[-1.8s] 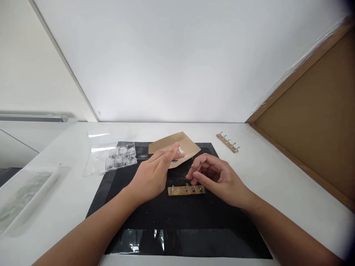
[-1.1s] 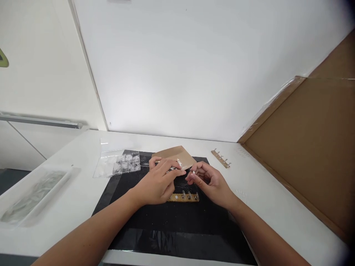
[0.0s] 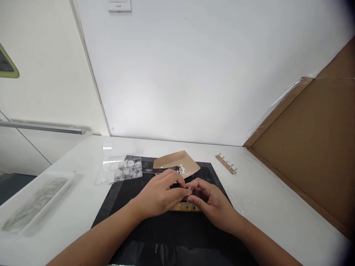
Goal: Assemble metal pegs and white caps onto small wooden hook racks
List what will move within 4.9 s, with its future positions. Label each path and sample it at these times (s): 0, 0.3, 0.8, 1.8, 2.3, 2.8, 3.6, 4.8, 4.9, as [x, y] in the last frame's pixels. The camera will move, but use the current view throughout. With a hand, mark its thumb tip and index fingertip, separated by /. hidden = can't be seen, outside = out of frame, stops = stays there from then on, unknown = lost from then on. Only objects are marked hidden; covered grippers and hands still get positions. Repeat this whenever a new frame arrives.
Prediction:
translucent plastic tub of small parts: [38, 202] [38, 202] [38, 202] [38, 202] [73, 173] [104, 147] [161, 143] stops
small metal peg: [190, 188] [191, 187] [202, 178] [206, 175] [205, 174] [210, 171] stops
left hand: [186, 194]/[188, 194] [182, 192]/[191, 190] [177, 187]/[188, 183] unknown
right hand: [186, 194]/[183, 191] [188, 191]/[184, 187] [200, 179]/[195, 175] [203, 177]/[200, 171] [203, 175]/[200, 169] [210, 171]/[204, 168] [212, 171]/[205, 167] [209, 170]/[204, 167] [208, 170]/[204, 168]

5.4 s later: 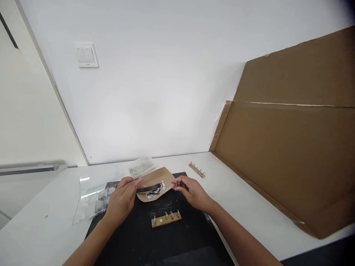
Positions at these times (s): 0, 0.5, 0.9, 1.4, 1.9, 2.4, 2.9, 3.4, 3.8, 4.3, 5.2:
small metal peg: [176, 184] [169, 194] [165, 210] [166, 217] [163, 211] [161, 207] [161, 208] [161, 212] [160, 214] [161, 212] [160, 216]
left hand: [136, 188]/[143, 177] [141, 201]/[153, 185] [160, 219]/[167, 214] [161, 220]/[165, 218] [158, 213]/[160, 213] [159, 211]/[159, 210] [157, 211]/[161, 209] [157, 215]/[160, 213] [157, 214]/[160, 214] [157, 214]/[160, 214] [156, 217]/[158, 220]
right hand: [176, 186]/[173, 184] [168, 196]/[165, 194] [161, 217]/[162, 215] [160, 224]/[163, 223] [162, 217]/[159, 211] [163, 209]/[160, 206] [165, 212]/[163, 212] [164, 216]/[166, 216] [162, 219]/[165, 218] [162, 217]/[166, 217] [161, 220]/[165, 219]

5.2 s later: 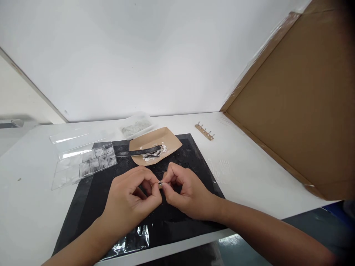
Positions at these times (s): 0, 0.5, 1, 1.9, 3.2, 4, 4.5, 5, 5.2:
small metal peg: [160, 184] [160, 184] [160, 184] [162, 180] [160, 181] [167, 169] [168, 165] [162, 180] [160, 184]
left hand: [155, 185]/[157, 189] [157, 187]/[157, 189] [162, 194]/[158, 187] [160, 182]/[158, 185] [159, 181]/[156, 183] [135, 155]/[136, 155] [133, 155]/[140, 149] [159, 199]/[157, 174] [156, 199]/[156, 176]
right hand: [162, 189]/[167, 188] [160, 189]/[168, 187] [163, 186]/[164, 184] [165, 182]/[160, 180] [158, 184]/[165, 184] [162, 171]/[163, 168] [164, 167]/[164, 166] [159, 186]/[161, 182] [158, 190]/[161, 185]

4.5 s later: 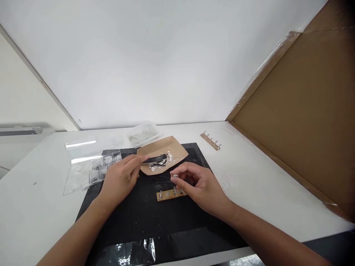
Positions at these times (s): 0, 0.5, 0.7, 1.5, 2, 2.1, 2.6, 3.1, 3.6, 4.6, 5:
small metal peg: [175, 176] [169, 190] [167, 194] [167, 197] [169, 195] [168, 195] [169, 194] [167, 192] [170, 193] [166, 194] [166, 194]
left hand: [141, 163]/[148, 158] [165, 211]/[164, 184] [163, 210]/[163, 186] [164, 200]/[162, 192] [163, 199]/[162, 192] [161, 199]/[161, 193] [158, 198]/[162, 193] [159, 199]/[160, 195] [159, 199]/[160, 194] [163, 208]/[161, 188] [154, 178]/[152, 182]
right hand: [172, 177]/[172, 176] [166, 197]/[168, 192] [165, 200]/[168, 196] [167, 201]/[167, 196] [166, 202]/[166, 194] [167, 202]/[165, 193] [172, 193]/[167, 195] [171, 193]/[168, 193] [172, 193]/[169, 192] [174, 190]/[165, 175] [161, 151]/[160, 154]

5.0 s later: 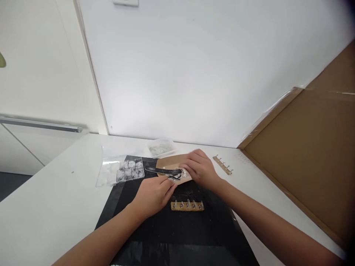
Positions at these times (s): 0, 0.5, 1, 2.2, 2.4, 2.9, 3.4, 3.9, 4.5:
small translucent white cap: hidden hidden hidden hidden [157, 151] [172, 175] [173, 178] [174, 177] [170, 170]
left hand: [175, 185]/[171, 189] [166, 182]/[170, 161] [171, 187]/[171, 163] [154, 165]/[156, 156] [158, 164]/[157, 150] [173, 179]/[175, 169] [176, 183]/[178, 175] [174, 182]/[177, 171] [169, 175]/[170, 166]
right hand: [182, 163]/[179, 167] [153, 151]/[153, 148] [156, 144]/[158, 144] [153, 142]/[155, 140] [155, 149]/[155, 144] [172, 173]/[171, 170] [180, 182]/[175, 173] [183, 180]/[179, 173] [184, 174]/[182, 166]

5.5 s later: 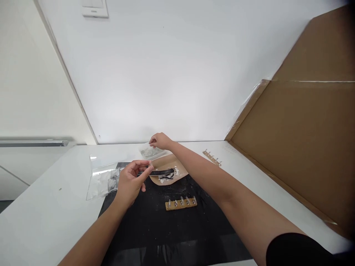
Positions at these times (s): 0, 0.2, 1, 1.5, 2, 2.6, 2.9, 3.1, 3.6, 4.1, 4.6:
small translucent white cap: [151, 164] [149, 163] [158, 169] [178, 168] [181, 168] [178, 167] [177, 167] [177, 167] [173, 171] [177, 165] [175, 168]
long black tweezers: [158, 172] [158, 172] [158, 172] [158, 172] [162, 172] [162, 164] [166, 166] [170, 167] stops
left hand: [154, 168]/[149, 163] [153, 167]/[150, 163] [158, 171]/[152, 170] [155, 173]/[157, 164] [159, 170]/[156, 168] [162, 169]/[159, 171] [168, 169]/[169, 175] [172, 171]/[173, 179] [172, 171]/[175, 177] [173, 171]/[178, 167] [173, 172]/[175, 177]
right hand: [148, 146]/[149, 143] [146, 144]/[147, 142] [159, 171]/[157, 165] [179, 164]/[180, 165] [182, 167]/[176, 160] [180, 168]/[179, 170] [178, 167]/[178, 166] [180, 166]/[179, 165] [176, 168]/[176, 167] [180, 165]/[178, 167] [178, 166]/[178, 169]

